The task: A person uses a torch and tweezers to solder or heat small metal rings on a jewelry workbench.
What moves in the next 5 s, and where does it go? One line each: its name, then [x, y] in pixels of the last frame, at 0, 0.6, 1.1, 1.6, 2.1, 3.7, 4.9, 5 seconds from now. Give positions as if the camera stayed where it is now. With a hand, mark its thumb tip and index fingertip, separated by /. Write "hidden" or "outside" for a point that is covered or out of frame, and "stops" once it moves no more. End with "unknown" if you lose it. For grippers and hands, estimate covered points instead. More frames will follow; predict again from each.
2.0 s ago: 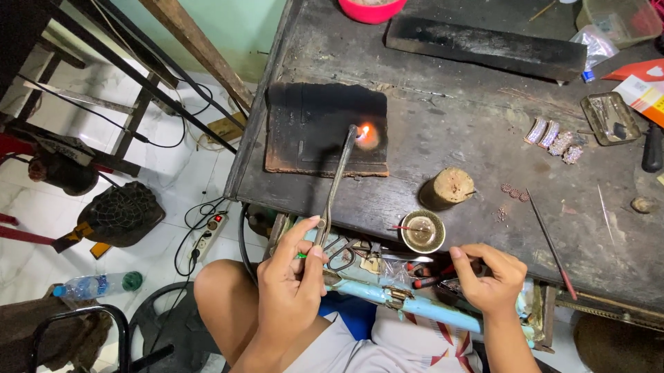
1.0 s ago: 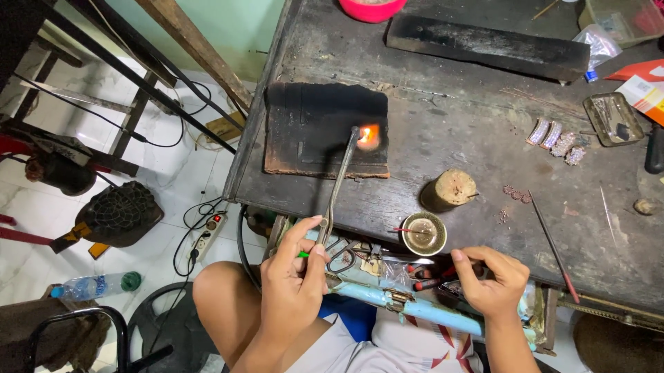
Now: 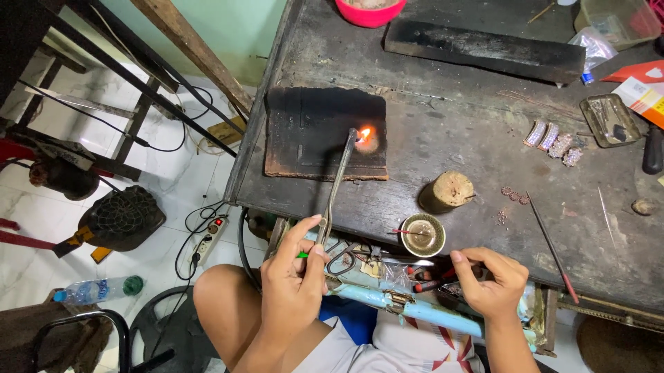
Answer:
metal gas torch: [331, 201] [329, 203] [336, 205] [336, 207] [101, 188] hidden hidden hidden
blue-lined tool drawer: [407, 282] [407, 282] [407, 282] [407, 282] [407, 280] [408, 310] [413, 303] [413, 303]
metal tweezers: hidden hidden hidden hidden hidden [399, 327] [427, 281] [413, 268]
left hand: [316, 249]/[321, 218] [315, 254]/[317, 224] [323, 253]/[325, 220] [323, 248]/[326, 219] [137, 237]/[109, 217] outside [441, 313]/[424, 320] [437, 291]/[441, 280]
right hand: [457, 250]/[460, 261] [458, 251]/[458, 260] [460, 252]/[461, 263] [457, 252]/[457, 261] [453, 252]/[455, 262] outside [460, 298]/[456, 296] [436, 292]/[437, 287]

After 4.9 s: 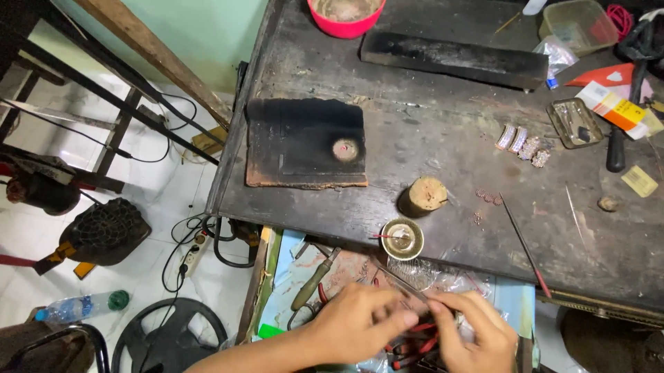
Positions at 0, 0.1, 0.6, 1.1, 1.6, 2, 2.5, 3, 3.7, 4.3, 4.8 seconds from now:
metal tweezers: [403, 284] [389, 272] [313, 146] [322, 149] [356, 197] [396, 226] [397, 235] [429, 235] [434, 244] [439, 261] [434, 257]
small metal ring piece: [345, 149] [345, 149] [345, 149] [344, 148] [381, 182] [419, 215] [420, 225] [473, 225] [471, 225] [462, 250] [456, 245]
left hand: [413, 315]/[400, 322] [409, 293]/[414, 282] [302, 152]/[306, 148] [310, 154]/[314, 149] [358, 201]/[364, 207] [393, 232]/[396, 244] [396, 242]/[399, 255] [410, 259]/[412, 239] [429, 268]/[428, 254] [439, 272]/[433, 269] [432, 266]/[428, 262]
right hand: [432, 299]/[429, 298] [410, 295]/[411, 290] [394, 293]/[395, 291] [391, 295]/[391, 292] [395, 307]/[395, 302] [395, 316]/[396, 312] [395, 321]/[397, 319] [394, 322]/[396, 320] [393, 332]/[394, 329] [375, 365]/[374, 358] [374, 363]/[371, 357]

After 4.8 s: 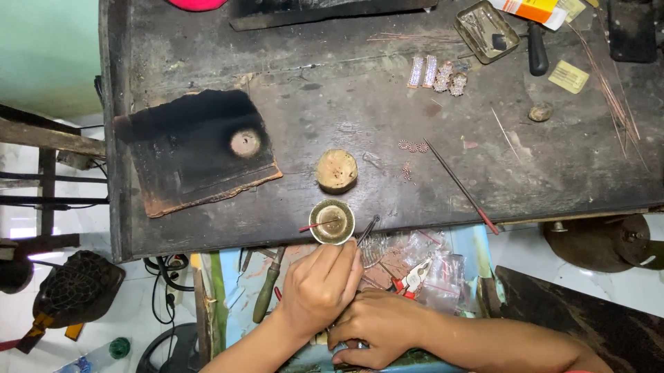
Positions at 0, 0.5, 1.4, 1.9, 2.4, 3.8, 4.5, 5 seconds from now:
metal tweezers: [364, 234] [354, 240] [361, 236] [363, 237] [368, 241] [377, 231] stops
small metal ring piece: [377, 219] [376, 218] [374, 217] [375, 218] [398, 221] [393, 216] stops
small round metal cup: [332, 222] [332, 223] [313, 215] stops
red-handled needle file: [461, 186] [461, 186] [461, 186] [461, 186] [461, 186] [449, 227] [443, 226] [443, 225]
left hand: [358, 250]/[354, 246] [343, 253]/[343, 254] [351, 250]/[351, 245] [353, 250]/[352, 245] [365, 244]/[373, 249] [362, 255]/[365, 238] [366, 251]/[367, 231] [367, 252]/[369, 229]
right hand: [334, 360]/[334, 351] [335, 359]/[335, 349] [336, 360]/[334, 350] [337, 362]/[334, 350] outside/[338, 359] [472, 239]/[467, 227] [466, 238]/[455, 228] [464, 239]/[456, 228]

